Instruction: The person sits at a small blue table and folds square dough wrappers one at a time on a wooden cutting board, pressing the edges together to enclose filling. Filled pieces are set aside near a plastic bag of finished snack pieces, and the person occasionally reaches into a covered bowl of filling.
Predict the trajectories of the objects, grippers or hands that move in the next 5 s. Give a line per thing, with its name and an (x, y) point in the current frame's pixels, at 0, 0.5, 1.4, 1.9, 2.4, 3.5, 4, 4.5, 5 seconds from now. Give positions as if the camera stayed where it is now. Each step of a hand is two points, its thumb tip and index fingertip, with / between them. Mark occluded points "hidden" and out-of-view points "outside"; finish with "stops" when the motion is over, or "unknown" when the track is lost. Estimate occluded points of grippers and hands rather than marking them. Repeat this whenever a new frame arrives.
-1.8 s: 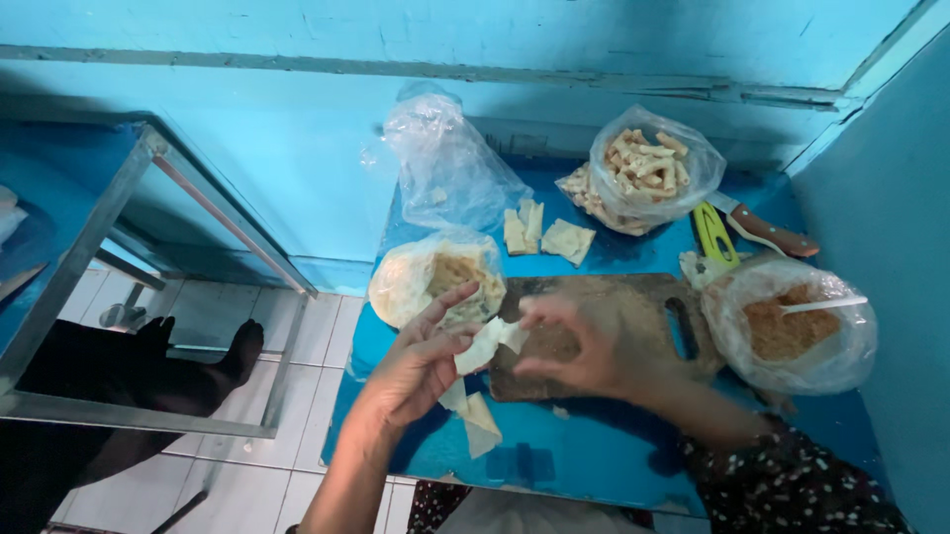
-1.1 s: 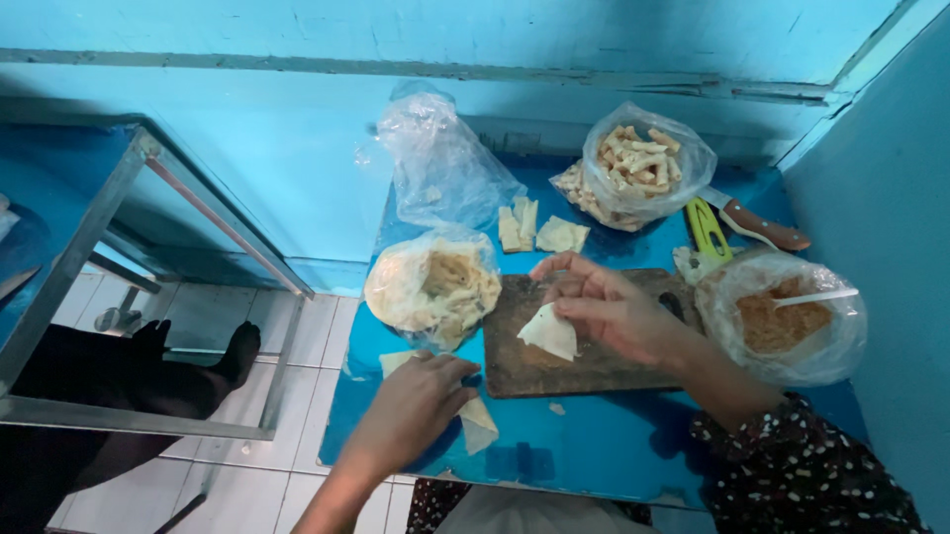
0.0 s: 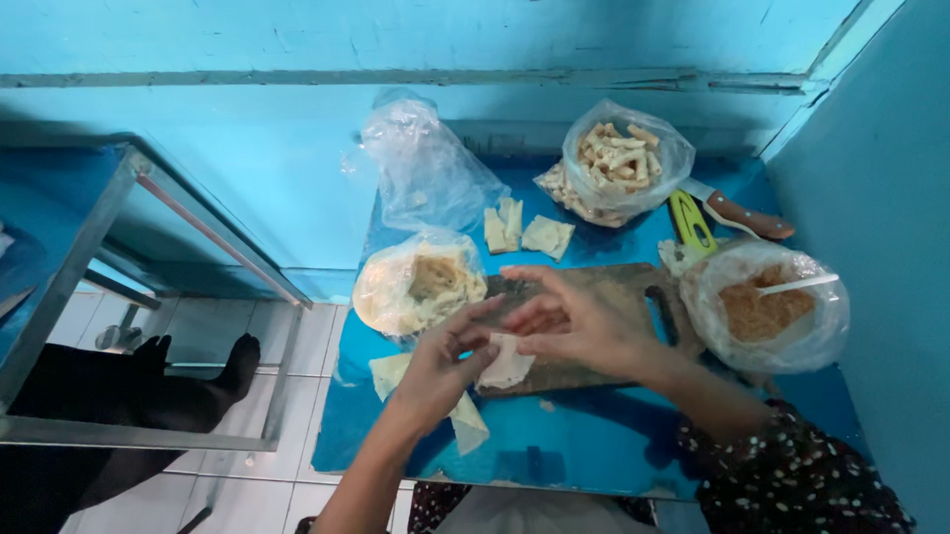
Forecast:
left hand: (495, 355)/(500, 301) (505, 362)/(508, 307) (581, 509)/(614, 485) (494, 424)/(490, 406) (528, 428)/(512, 374) (448, 375)/(438, 358) (477, 364)/(459, 368) (478, 369)/(460, 377) (488, 368)/(474, 371)
right hand: (524, 345)/(509, 271) (527, 372)/(513, 298) (523, 308)/(494, 272) (436, 304)/(434, 298) (530, 339)/(503, 332) (709, 315)/(700, 287) (521, 352)/(526, 307) (528, 377)/(508, 352) (527, 359)/(519, 322)

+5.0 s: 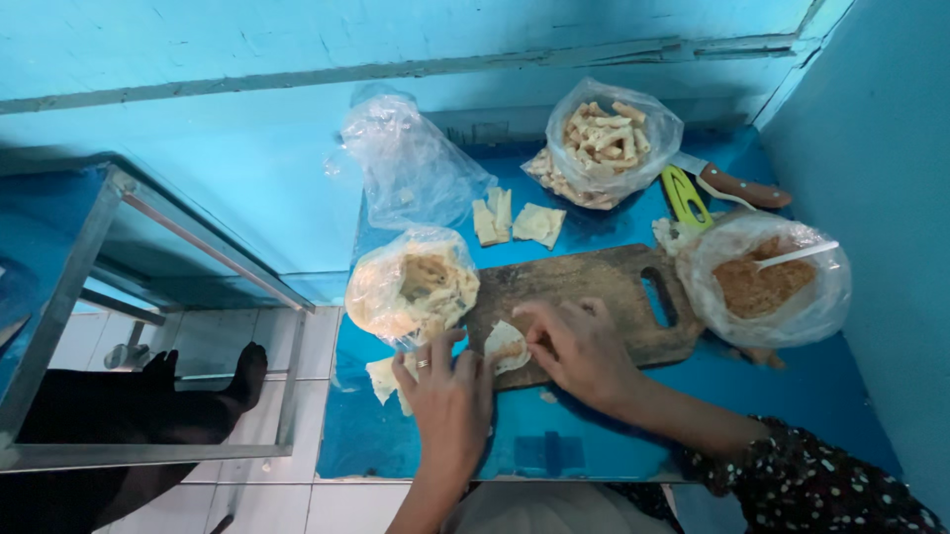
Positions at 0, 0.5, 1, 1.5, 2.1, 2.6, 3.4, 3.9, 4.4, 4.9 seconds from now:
thin pale dough wrapper: (506, 347) (510, 344) (507, 341) (504, 345) (500, 341) (499, 333) (496, 329) (496, 328) (491, 313) hidden
left hand: (490, 361)/(476, 364) (490, 368)/(500, 354) (501, 363)/(500, 357) (491, 365)/(494, 353) (498, 367)/(494, 361) (497, 352)/(487, 344) (491, 347)/(485, 339) (484, 343)/(486, 333) (445, 324)/(444, 289) (418, 374)/(410, 342)
right hand: (529, 349)/(518, 312) (539, 345)/(530, 304) (519, 351)/(515, 325) (520, 373)/(511, 337) (517, 367)/(506, 342) (509, 347)/(505, 315) (502, 341)/(503, 317) (503, 333)/(500, 314) (497, 297)/(488, 286) (519, 272)/(511, 254)

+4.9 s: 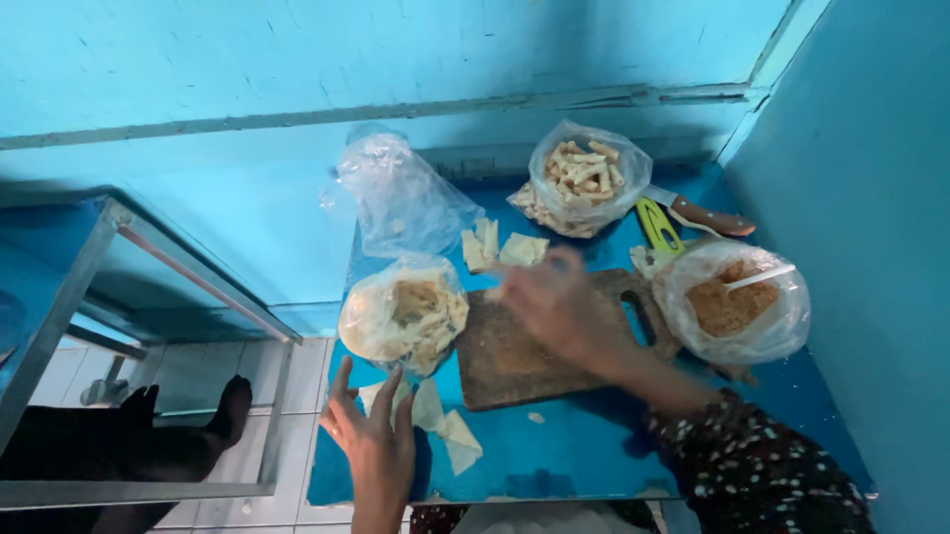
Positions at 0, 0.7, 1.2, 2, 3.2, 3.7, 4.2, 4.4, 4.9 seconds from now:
thin pale dough wrapper: (427, 403) (423, 390) (470, 390) (525, 358) (491, 360) (497, 369) (501, 369) stops
left hand: (407, 402)/(400, 370) (423, 399)/(411, 394) (469, 397)/(450, 382) (433, 391)/(419, 368) (459, 367)/(458, 341) (501, 395)/(482, 382) (524, 415)/(500, 381) (525, 416)/(502, 386) (535, 422)/(507, 381)
right hand: (506, 299)/(498, 281) (492, 358)/(473, 330) (491, 381)/(466, 334) (537, 352)/(504, 304) (492, 374)/(474, 316) (524, 366)/(502, 337) (552, 311)/(523, 291) (458, 307)/(437, 301) (528, 329)/(491, 331)

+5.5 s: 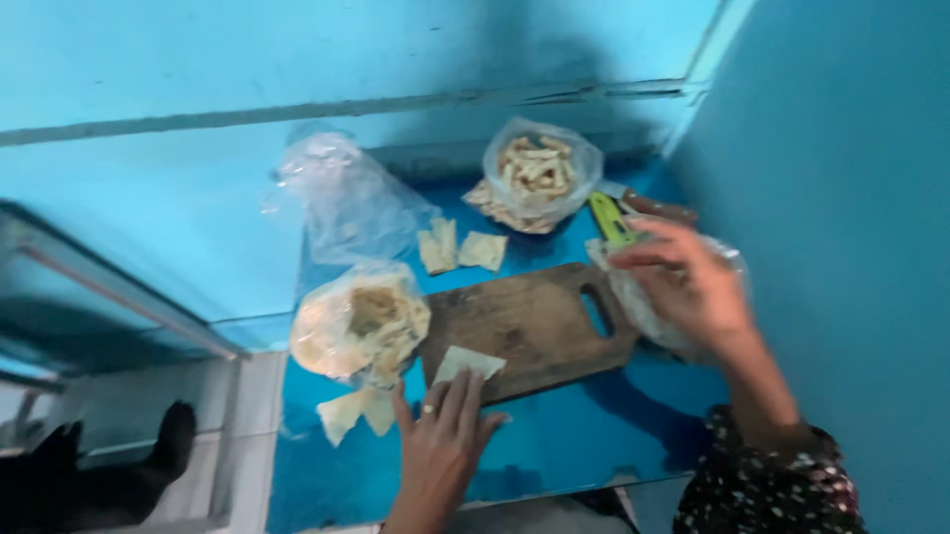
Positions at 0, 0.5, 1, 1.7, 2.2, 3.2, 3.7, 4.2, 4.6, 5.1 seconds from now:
thin pale dough wrapper: (469, 365) (462, 367) (462, 367) (459, 367) (457, 365) (466, 363) (466, 361) (464, 356) (459, 353) (452, 350)
left hand: (501, 419)/(474, 375) (457, 407)/(447, 384) (624, 512)/(626, 506) (433, 377)/(416, 375) (441, 387)/(425, 378) (445, 379)/(451, 367) (458, 375)/(455, 365) (459, 379)/(460, 371) (455, 385)/(454, 364) (451, 367)/(446, 362)
right hand: (629, 273)/(628, 232) (650, 310)/(637, 274) (648, 308)/(632, 270) (468, 365)/(460, 309) (487, 381)/(459, 356) (488, 358)/(486, 321) (482, 364)/(479, 335) (483, 366)/(481, 341) (482, 388)/(471, 357) (466, 372)/(468, 361)

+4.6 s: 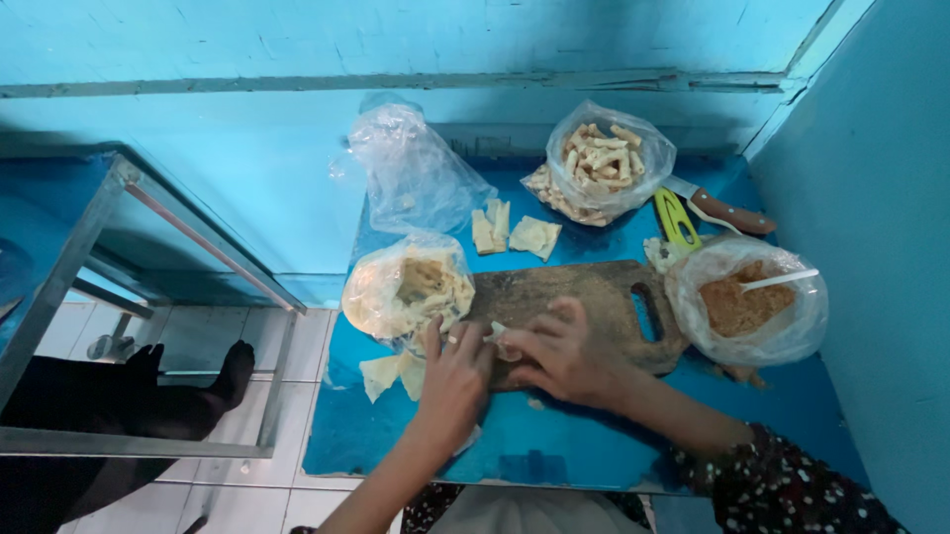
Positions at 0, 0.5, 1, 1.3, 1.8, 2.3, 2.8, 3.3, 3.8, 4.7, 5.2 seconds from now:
thin pale dough wrapper: (497, 335) (491, 331) (493, 326) (493, 326) (495, 327) (497, 325) (491, 317) (483, 314) (508, 340) (616, 138) hidden
left hand: (489, 365)/(490, 345) (487, 348)/(483, 341) (486, 343)/(483, 334) (488, 345)/(483, 333) (483, 330)/(482, 322) (491, 333)/(486, 326) (443, 309)/(436, 279) (436, 365)/(433, 341) (493, 342)/(493, 328) (363, 367)/(347, 354) (391, 378)/(387, 358)
right hand: (515, 373)/(508, 341) (502, 355)/(505, 344) (501, 347)/(507, 330) (505, 344)/(510, 334) (509, 342)/(514, 331) (508, 335)/(512, 316) (492, 307)/(503, 290) (496, 330)/(479, 316) (512, 332)/(490, 304) (616, 138)/(619, 117) (662, 158)/(661, 115)

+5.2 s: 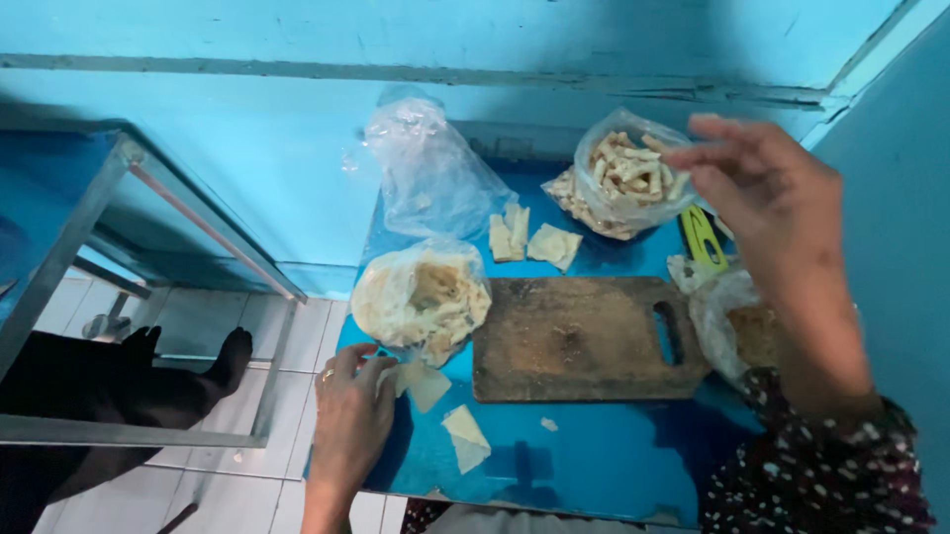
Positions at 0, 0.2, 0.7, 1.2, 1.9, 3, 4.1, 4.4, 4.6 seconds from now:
thin pale dough wrapper: (427, 386) (427, 386) (425, 375) (505, 350) (510, 362) (512, 370) (498, 366) stops
left hand: (394, 381)/(391, 360) (414, 380)/(400, 359) (406, 379)/(407, 368) (474, 346)/(476, 338) (496, 409)/(498, 362) (495, 417)/(513, 374) (468, 376)/(466, 365) (465, 376)/(459, 364) (475, 378)/(460, 372)
right hand: (696, 175)/(699, 130) (697, 210)/(694, 166) (629, 258)/(615, 215) (521, 357)/(493, 297) (561, 291)/(544, 254) (482, 283)/(456, 282) (751, 336)/(748, 294) (721, 350)/(709, 309) (720, 335)/(714, 304)

